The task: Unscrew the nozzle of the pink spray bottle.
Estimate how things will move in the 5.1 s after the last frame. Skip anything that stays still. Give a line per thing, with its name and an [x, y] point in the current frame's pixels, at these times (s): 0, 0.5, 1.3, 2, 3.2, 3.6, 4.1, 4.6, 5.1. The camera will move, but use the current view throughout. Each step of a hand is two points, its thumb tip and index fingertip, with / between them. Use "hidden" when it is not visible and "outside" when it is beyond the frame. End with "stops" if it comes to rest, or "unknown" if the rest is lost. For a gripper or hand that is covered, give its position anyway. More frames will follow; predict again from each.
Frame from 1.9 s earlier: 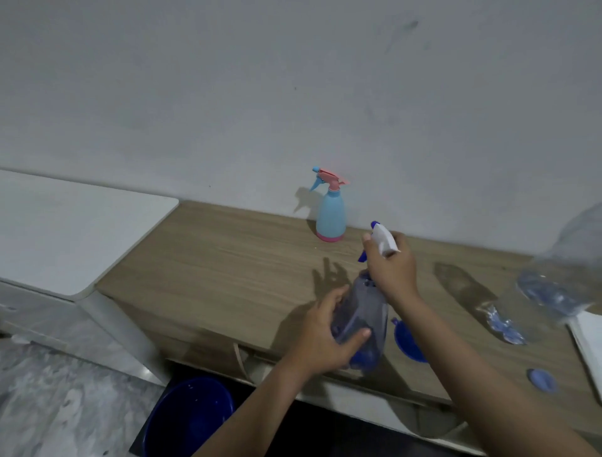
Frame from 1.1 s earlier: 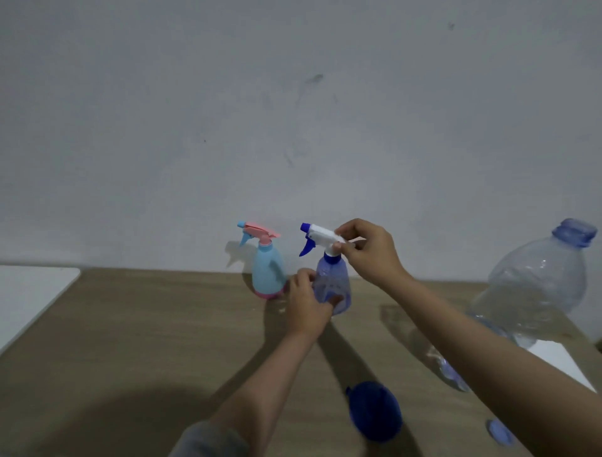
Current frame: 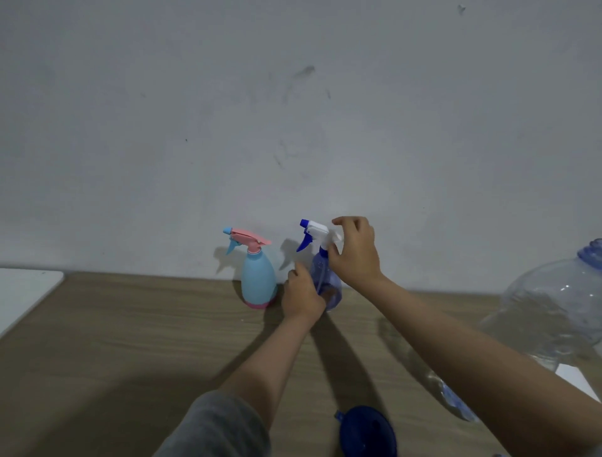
light blue bottle with pink base: [259, 279] [259, 277] [290, 331] [296, 392] [301, 384] stops
pink spray nozzle with light blue trigger: [246, 238] [247, 239] [274, 284] [289, 362] [288, 365] [291, 373] [298, 383] [295, 387] [291, 396]
left hand: [332, 287]/[308, 270] [266, 291]/[243, 270] [293, 352]/[270, 321] [298, 433]/[272, 380] [301, 422]/[285, 374] [299, 423]/[286, 371] [305, 423]/[285, 376] [306, 426]/[282, 382] [310, 426]/[283, 383]
right hand: [330, 244]/[333, 225] [259, 247]/[258, 228] [295, 290]/[287, 275] [293, 383]/[312, 358] [297, 378]/[296, 353] [295, 380]/[304, 361] [299, 387]/[298, 357] [303, 385]/[301, 360] [308, 383]/[291, 369]

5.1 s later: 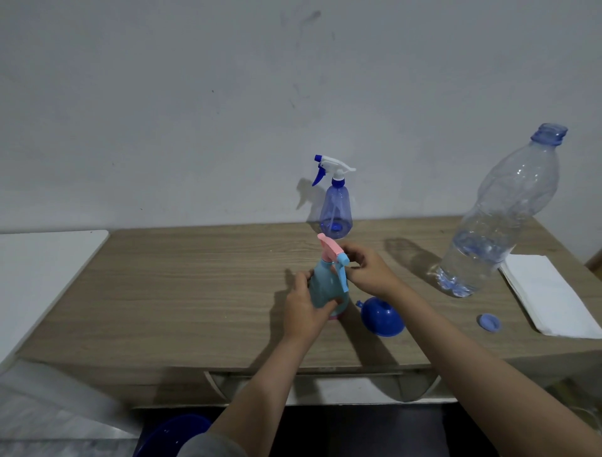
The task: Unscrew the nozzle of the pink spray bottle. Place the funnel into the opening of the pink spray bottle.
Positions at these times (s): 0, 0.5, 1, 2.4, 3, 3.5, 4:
pink spray nozzle with light blue trigger: [332, 250] [323, 221] [361, 158] [394, 273] stops
blue plastic funnel: [382, 316] [382, 316] [382, 316] [377, 314] [380, 254] [343, 225] [331, 245]
right hand: [337, 267]/[324, 255] [325, 242]/[323, 227] [362, 183]/[377, 178] [383, 336]/[366, 293] [372, 256]/[369, 222] [341, 236]/[366, 219] [329, 266]/[350, 244]

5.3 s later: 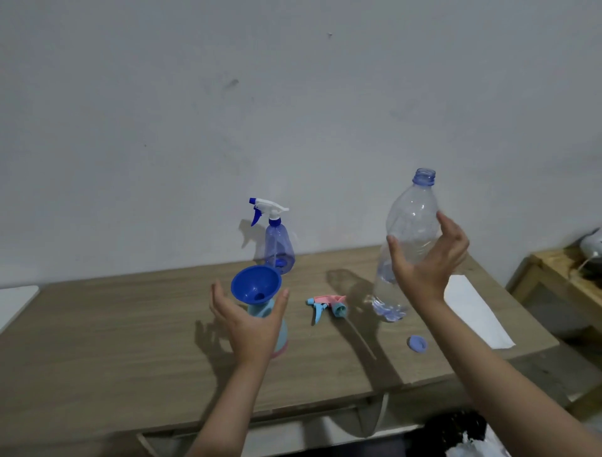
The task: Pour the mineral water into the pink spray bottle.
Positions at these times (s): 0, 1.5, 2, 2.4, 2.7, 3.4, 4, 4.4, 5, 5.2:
large clear mineral water bottle: [406, 247] [377, 330] [384, 340] [388, 342] [390, 341] [396, 338] [379, 344] [373, 279] [384, 254] [385, 253]
left hand: [287, 294]/[221, 280] [278, 292]/[238, 274] [275, 296]/[237, 273] stops
right hand: [392, 237]/[438, 214] [307, 296]/[282, 248] [308, 308]/[277, 265] [310, 312]/[274, 271] [311, 314]/[275, 275] [314, 313]/[277, 273] [303, 302]/[276, 254] [340, 243]/[351, 182] [369, 234]/[403, 194] [369, 234]/[408, 194]

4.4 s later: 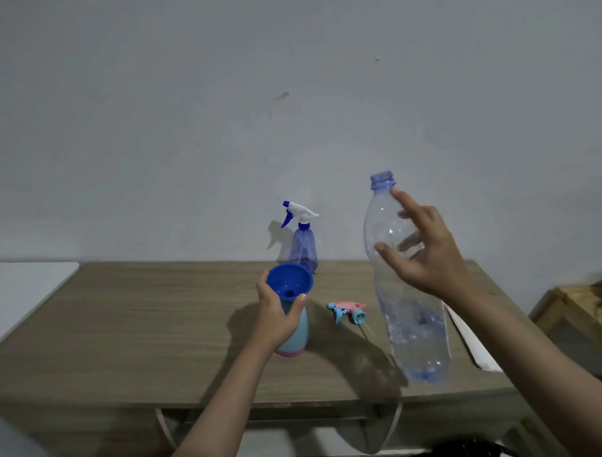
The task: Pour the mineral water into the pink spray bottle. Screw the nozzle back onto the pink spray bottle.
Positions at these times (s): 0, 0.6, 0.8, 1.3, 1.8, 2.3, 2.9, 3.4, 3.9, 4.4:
pink spray nozzle with light blue trigger: [346, 309] [346, 309] [346, 309] [346, 309] [346, 309] [346, 309] [346, 309] [346, 309] [340, 299] [332, 247]
blue plastic funnel: [289, 282] [290, 281] [289, 281] [289, 281] [282, 279] [334, 296] [325, 357] stops
large clear mineral water bottle: [407, 281] [412, 263] [413, 263] [416, 257] stops
left hand: [305, 294]/[272, 269] [305, 295]/[273, 268] [305, 296]/[273, 269] [308, 295]/[253, 273] [301, 316]/[282, 301] [298, 320]/[278, 301] stops
right hand: [377, 245]/[395, 189] [399, 243]/[438, 208] [400, 243]/[442, 208] [311, 265]/[315, 233] [274, 300]/[269, 259] [325, 293]/[340, 278] [315, 371]/[334, 342] [353, 314]/[360, 305] [346, 312]/[351, 303] [342, 263]/[349, 243]

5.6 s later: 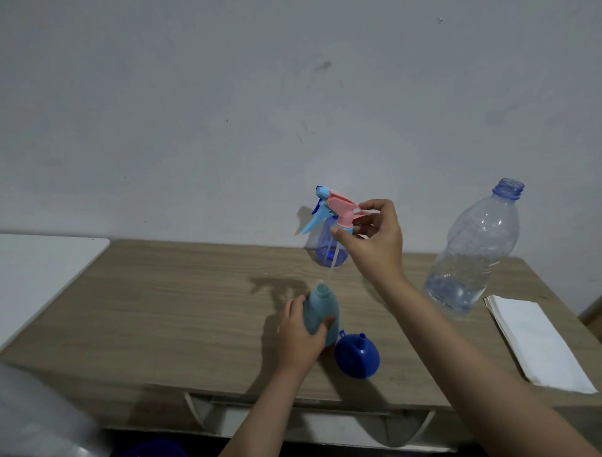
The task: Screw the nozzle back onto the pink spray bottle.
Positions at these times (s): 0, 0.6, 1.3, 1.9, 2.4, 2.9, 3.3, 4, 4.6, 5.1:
light blue bottle with pink base: [322, 314] [320, 316] [320, 316] [319, 316] [318, 315] [317, 314] [313, 319] [303, 387] [275, 439] [317, 437]
pink spray nozzle with light blue trigger: [340, 207] [311, 274] [326, 271] [328, 273] [327, 273] [327, 272] [330, 274] [274, 313] [236, 361] [286, 351]
left hand: [333, 316]/[309, 293] [331, 318]/[309, 287] [333, 317]/[310, 296] [330, 319]/[312, 297] [328, 319]/[312, 297] [327, 324]/[311, 293] [333, 338]/[306, 307] [212, 356]/[180, 346] [196, 386]/[159, 375] [217, 376]/[183, 359]
right hand: [332, 230]/[359, 210] [313, 294]/[331, 272] [324, 304]/[333, 289] [319, 297]/[322, 282] [317, 293]/[319, 282] [314, 293]/[327, 282] [305, 281]/[339, 266] [269, 322]/[268, 326] [234, 372]/[239, 384] [282, 363]/[285, 375]

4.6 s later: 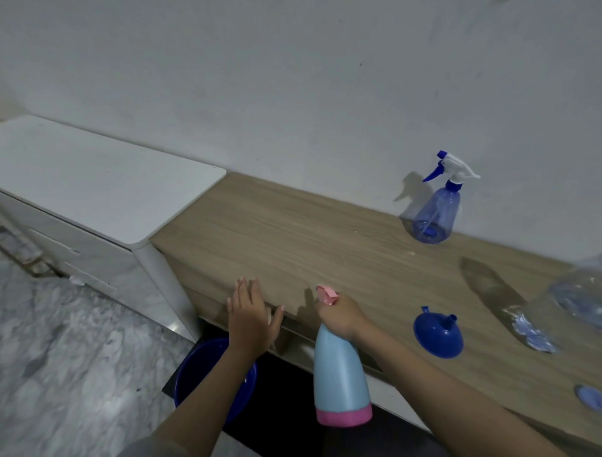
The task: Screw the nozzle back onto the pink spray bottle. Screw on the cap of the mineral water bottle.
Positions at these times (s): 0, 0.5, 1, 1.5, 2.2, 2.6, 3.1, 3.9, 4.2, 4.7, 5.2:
light blue bottle with pink base: [340, 375] [379, 389] [376, 298] [383, 239] [382, 202] stops
pink spray nozzle with light blue trigger: [327, 296] [375, 303] [398, 224] [399, 175] [383, 161] [385, 160] stops
large clear mineral water bottle: [569, 306] [569, 306] [569, 306] [569, 306] [569, 306] [569, 306] [569, 306] outside outside outside outside
small blue bottle cap: [590, 397] [590, 397] [590, 397] [590, 397] [590, 397] [590, 397] [590, 397] outside outside outside outside
left hand: [284, 307]/[255, 289] [303, 305]/[275, 282] [375, 306]/[351, 261] [398, 258]/[371, 224] [385, 207]/[371, 189] [388, 210]/[372, 190] [437, 246]/[412, 217] outside outside outside outside
right hand: [319, 306]/[322, 318] [363, 313]/[364, 325] [380, 217]/[382, 234] [395, 170]/[399, 170] [386, 162]/[387, 156] [390, 165]/[394, 151] [461, 268]/[455, 259] [598, 387]/[592, 374] outside outside outside

